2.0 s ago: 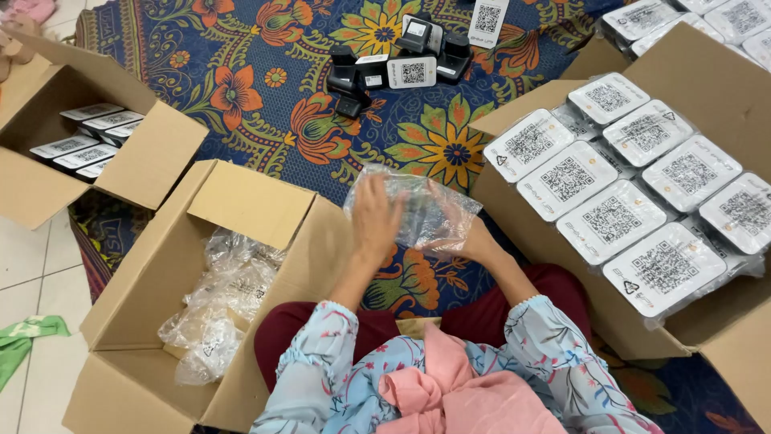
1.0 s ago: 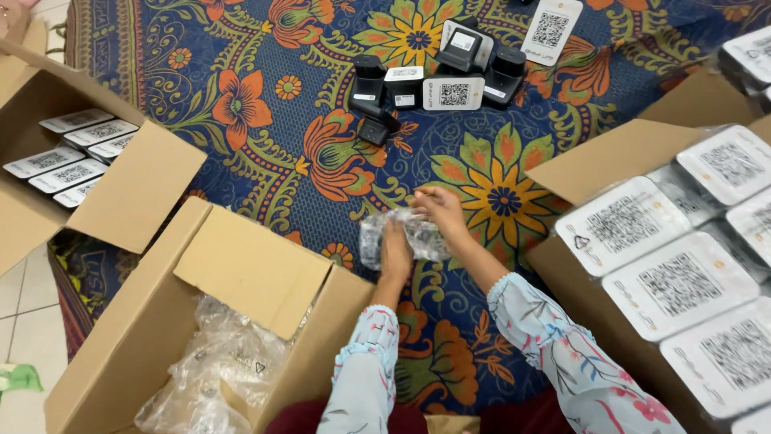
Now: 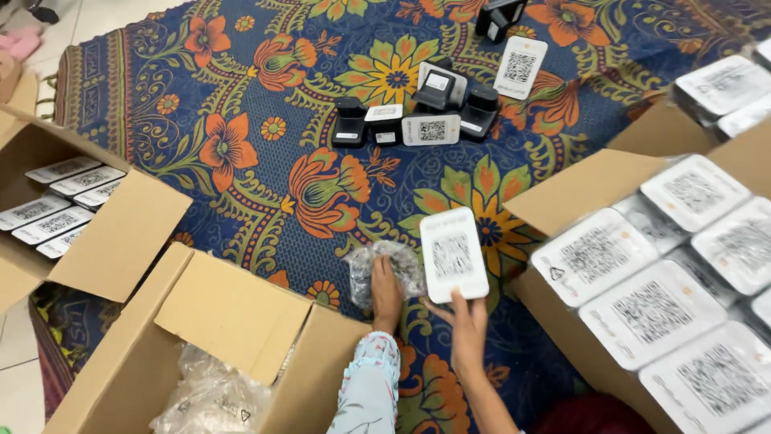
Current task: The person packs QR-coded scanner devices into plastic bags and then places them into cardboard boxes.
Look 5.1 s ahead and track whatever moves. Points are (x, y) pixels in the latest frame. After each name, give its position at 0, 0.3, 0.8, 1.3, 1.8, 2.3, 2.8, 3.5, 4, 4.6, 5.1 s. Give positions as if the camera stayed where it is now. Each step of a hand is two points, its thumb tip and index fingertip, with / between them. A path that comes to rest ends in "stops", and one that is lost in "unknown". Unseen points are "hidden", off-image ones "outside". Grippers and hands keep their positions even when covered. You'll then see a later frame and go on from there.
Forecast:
black QR-code device with white face: (453, 254) (500, 311) (444, 336) (430, 349) (423, 332) (403, 328) (424, 361) (424, 347) stops
clear plastic bag: (383, 272) (407, 283) (396, 330) (405, 331) (405, 330) (406, 330) (424, 348) (417, 334) (423, 341) (423, 340) (429, 345)
left hand: (389, 277)/(386, 258) (403, 276)/(414, 269) (418, 291)/(428, 278) (402, 324)/(414, 311) (444, 367)/(447, 356) (441, 356)/(438, 349) (393, 340)/(410, 323) (363, 300)/(366, 285) (384, 339)/(379, 295) (398, 306)/(403, 299) (415, 307)/(407, 296)
right hand: (456, 292)/(457, 275) (523, 343)/(508, 340) (487, 378)/(467, 371) (466, 385)/(458, 382) (450, 360)/(448, 364) (427, 315)/(430, 318) (426, 327)/(419, 323) (480, 302)/(474, 295) (463, 347)/(465, 305) (441, 309)/(432, 305) (427, 313)/(421, 305)

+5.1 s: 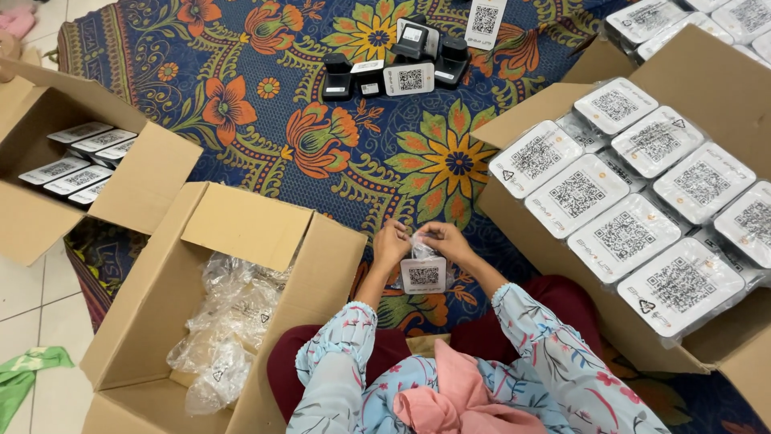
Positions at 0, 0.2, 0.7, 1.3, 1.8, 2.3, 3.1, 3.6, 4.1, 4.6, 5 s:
black QR-code device with white face: (423, 274) (422, 273) (424, 275) (466, 233) (755, 255) outside outside stops
clear plastic bag: (423, 264) (421, 264) (424, 276) (469, 239) outside outside outside stops
clear plastic bag: hidden hidden hidden hidden hidden hidden hidden (209, 368) (209, 368) (219, 364) (243, 348)
left hand: (409, 238)/(401, 229) (406, 248)/(404, 230) (422, 273)/(413, 255) (436, 223)/(424, 216) (695, 229)/(672, 205) (732, 241)/(731, 202) (527, 222)/(517, 193) (271, 296)/(276, 283) (253, 317)/(253, 306) (271, 325)/(279, 316) (283, 328)/(286, 326)
right hand: (420, 240)/(414, 234) (423, 239)/(423, 240) (438, 248)/(437, 256) (479, 250)/(521, 216) (763, 278)/outside outside (560, 240)/(575, 217) (291, 334)/(285, 322) (292, 325)/(305, 320) stops

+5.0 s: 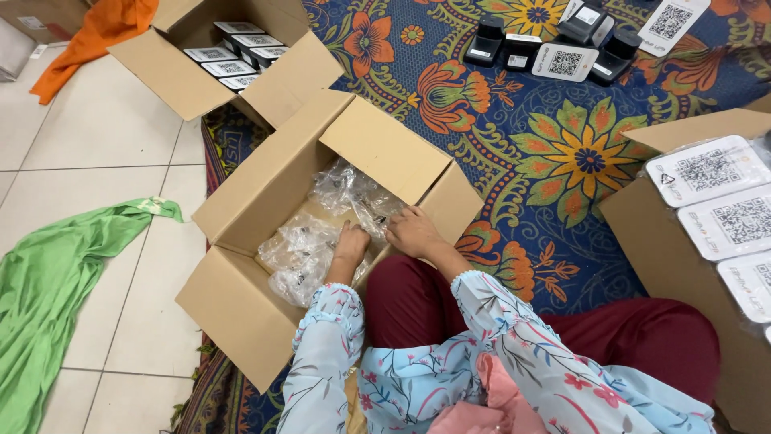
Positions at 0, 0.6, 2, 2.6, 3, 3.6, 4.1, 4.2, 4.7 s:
black QR-code device with white face: (564, 61) (564, 61) (564, 61) (564, 61) (564, 61) (542, 53) (544, 171) (555, 179) (593, 207)
clear plastic bag: (343, 239) (415, 168) (641, 207) (593, 181) (550, 148) (551, 118) (517, 208) (505, 220) (538, 219)
left hand: (361, 244)/(363, 244) (392, 153)/(397, 141) (593, 212)/(573, 168) (524, 199)/(537, 202) (516, 173)/(530, 150) (524, 172)/(527, 153) (504, 230)/(514, 205) (496, 236)/(507, 212) (506, 189)/(532, 171)
right hand: (386, 233)/(393, 234) (397, 231)/(413, 186) (589, 193)/(593, 193) (560, 186)/(554, 179) (550, 131)/(559, 127) (535, 74)/(555, 68) (544, 188)/(560, 186) (551, 195)/(562, 195) (610, 221)/(593, 212)

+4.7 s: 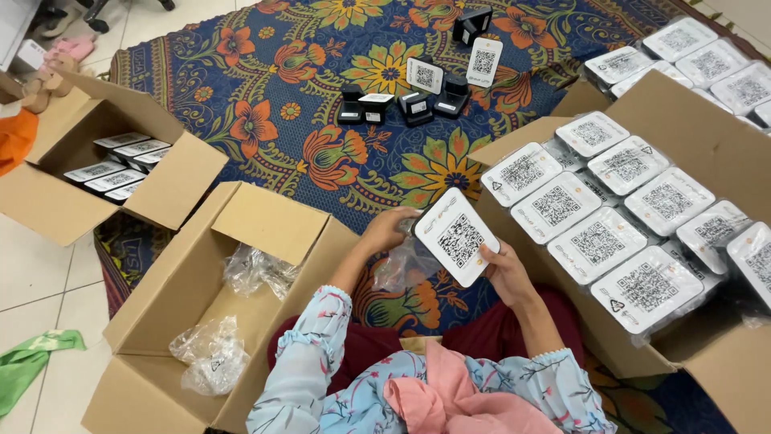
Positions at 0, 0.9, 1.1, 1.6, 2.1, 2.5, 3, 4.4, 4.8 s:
black QR-code device with white face: (457, 236) (431, 254) (434, 257) (406, 268) (405, 288) (415, 287) (422, 273) (435, 272) (440, 269)
clear plastic bag: (404, 259) (409, 253) (425, 259) (420, 263) (413, 274) (423, 269) (430, 255) (438, 272) (440, 269)
left hand: (401, 235)/(419, 214) (459, 280)/(468, 246) (464, 287)/(481, 252) (434, 266)/(439, 236) (411, 277)/(419, 242) (395, 224)/(395, 222) (411, 263)/(394, 229) (447, 270)/(442, 244) (451, 251)/(434, 245)
right hand: (484, 243)/(472, 239) (462, 265)/(459, 263) (463, 263)/(461, 262) (429, 263)/(431, 254) (426, 282)/(421, 258) (465, 253)/(454, 242) (455, 262)/(476, 233) (437, 248)/(434, 250) (458, 259)/(456, 261)

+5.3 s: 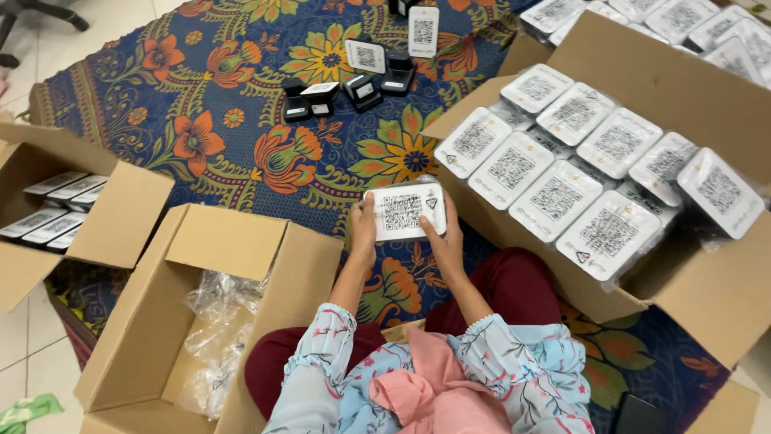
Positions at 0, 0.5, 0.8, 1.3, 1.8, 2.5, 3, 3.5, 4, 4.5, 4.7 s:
black QR-code device with white face: (406, 211) (650, 224) (678, 231) (669, 221) (705, 228) stops
clear plastic bag: (406, 209) (651, 224) (679, 230) (669, 221) (704, 228) stops
clear plastic bag: hidden hidden hidden hidden hidden (233, 307) (233, 307) (239, 302) (214, 302) (324, 233) (377, 226)
left hand: (369, 194)/(376, 203) (596, 194)/(583, 180) (633, 210)/(626, 193) (627, 202)/(621, 180) (602, 221)/(600, 185) (280, 268)/(268, 258) (266, 312)/(256, 303) (240, 309)/(233, 303) (258, 278)/(258, 270) (364, 246)/(361, 212) (372, 239)/(367, 211)
right hand: (421, 218)/(439, 193) (670, 240)/(708, 238) (683, 251)/(713, 253) (662, 242)/(701, 241) (612, 230)/(646, 213) (297, 298)/(291, 277) (275, 316)/(291, 315) (278, 317)/(292, 315) (279, 322)/(271, 296) (370, 235)/(372, 218) (405, 215)/(405, 203)

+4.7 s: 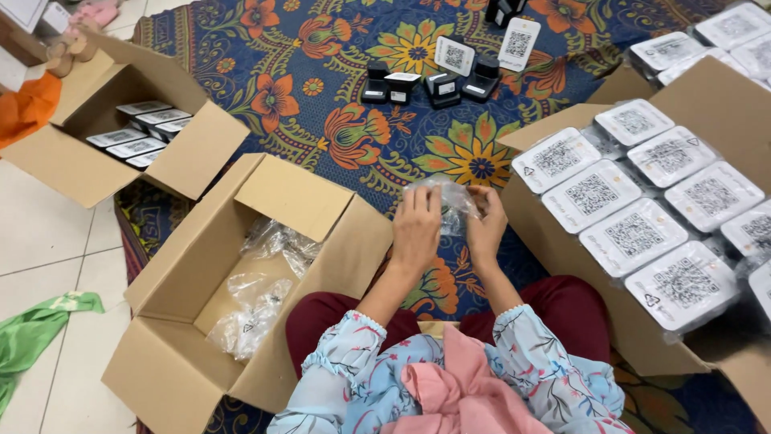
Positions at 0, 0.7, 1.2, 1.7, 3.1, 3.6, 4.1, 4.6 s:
black QR-code device with white face: (442, 90) (442, 90) (442, 90) (442, 90) (473, 212) (447, 229) (468, 223) (503, 211)
clear plastic bag: (441, 203) (451, 209) (424, 174) (418, 154) (411, 225) (417, 234) (423, 235) (441, 244)
left hand: (432, 215)/(434, 185) (421, 224)/(470, 211) (405, 183)/(416, 157) (426, 184)/(423, 160) (429, 252)/(420, 228) (413, 252)/(410, 227) (410, 248)/(426, 226) (419, 223)/(446, 208)
right hand: (466, 200)/(469, 188) (470, 196)/(467, 187) (444, 190)/(443, 186) (446, 155)/(464, 141) (437, 224)/(468, 221) (460, 240)/(446, 213) (473, 238)/(482, 224) (525, 219)/(513, 215)

